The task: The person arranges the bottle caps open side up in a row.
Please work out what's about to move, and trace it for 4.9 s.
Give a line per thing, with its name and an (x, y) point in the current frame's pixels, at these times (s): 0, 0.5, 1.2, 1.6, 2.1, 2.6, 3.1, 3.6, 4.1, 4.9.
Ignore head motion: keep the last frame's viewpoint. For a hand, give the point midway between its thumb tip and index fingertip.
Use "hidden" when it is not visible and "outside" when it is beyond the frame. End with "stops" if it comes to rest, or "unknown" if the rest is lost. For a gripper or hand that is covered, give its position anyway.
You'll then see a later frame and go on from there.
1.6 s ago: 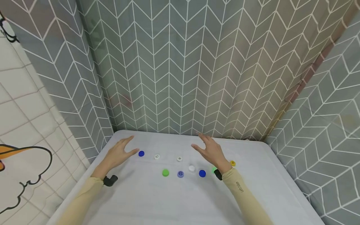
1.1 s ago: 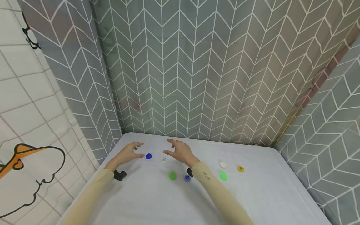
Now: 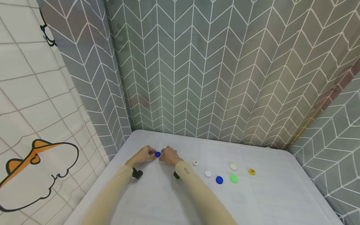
dark blue bottle cap: (157, 154) (159, 155) (160, 154) (162, 152) (163, 151) (166, 153) (167, 157) (169, 155) (169, 154) (169, 159)
left hand: (154, 156) (155, 157) (157, 155) (158, 154) (161, 153) (163, 157) (164, 160) (165, 157) (165, 157) (164, 164)
right hand: (159, 157) (158, 157) (160, 156) (161, 153) (163, 152) (165, 155) (166, 158) (168, 157) (168, 156) (166, 162)

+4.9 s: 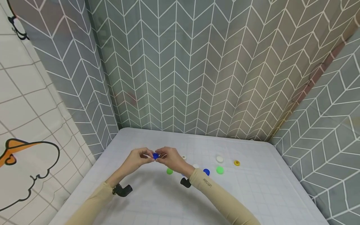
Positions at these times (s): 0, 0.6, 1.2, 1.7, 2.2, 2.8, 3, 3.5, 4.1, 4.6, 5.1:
dark blue bottle cap: (156, 156) (152, 170) (147, 190) (147, 195) stops
left hand: (151, 161) (147, 175) (143, 194) (143, 199) (142, 195) (153, 159) (154, 156) (155, 157) (157, 158) stops
right hand: (153, 158) (150, 174) (148, 195) (147, 200) (149, 195) (162, 160) (163, 157) (162, 157) (161, 157) (160, 157) (160, 154)

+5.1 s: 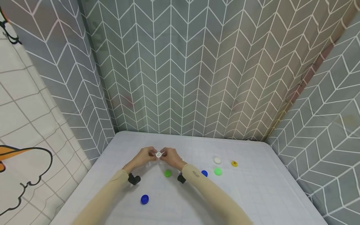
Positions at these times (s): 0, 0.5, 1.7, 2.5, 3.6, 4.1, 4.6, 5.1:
white bottle cap with green print: (159, 154) (160, 151) (163, 154) (164, 155) (162, 162) (161, 177) (159, 189) (160, 197)
left hand: (156, 158) (156, 154) (160, 157) (160, 157) (160, 163) (160, 176) (161, 189) (163, 196)
right hand: (158, 157) (159, 153) (163, 155) (163, 157) (161, 164) (159, 180) (159, 194) (158, 200)

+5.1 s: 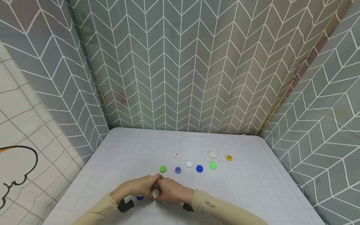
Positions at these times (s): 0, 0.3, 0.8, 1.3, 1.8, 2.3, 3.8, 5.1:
green bottle cap: (163, 169) (163, 169) (163, 169) (163, 169) (163, 169) (163, 169) (164, 167) (167, 160)
left hand: (158, 193) (157, 193) (155, 195) (156, 196) (157, 192) (159, 176) (160, 171) (164, 162)
right hand: (153, 197) (152, 199) (151, 201) (151, 200) (152, 194) (161, 175) (164, 170) (167, 162)

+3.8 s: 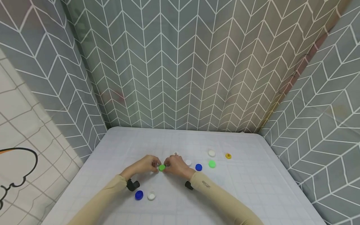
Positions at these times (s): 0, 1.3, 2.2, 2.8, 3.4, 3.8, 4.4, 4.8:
green bottle cap: (161, 167) (165, 160) (167, 154) (167, 152) (167, 154) (163, 157) (162, 168) (164, 177)
left hand: (158, 171) (162, 162) (164, 158) (163, 154) (161, 156) (162, 158) (162, 173) (161, 183)
right hand: (162, 170) (164, 162) (166, 157) (165, 155) (164, 157) (162, 161) (162, 171) (163, 181)

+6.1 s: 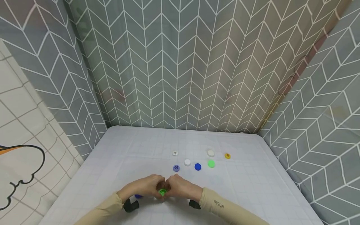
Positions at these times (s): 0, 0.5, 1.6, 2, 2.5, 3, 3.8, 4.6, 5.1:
left hand: (162, 198) (163, 188) (168, 162) (170, 157) stops
right hand: (163, 198) (163, 187) (185, 158) (180, 153) (176, 153) stops

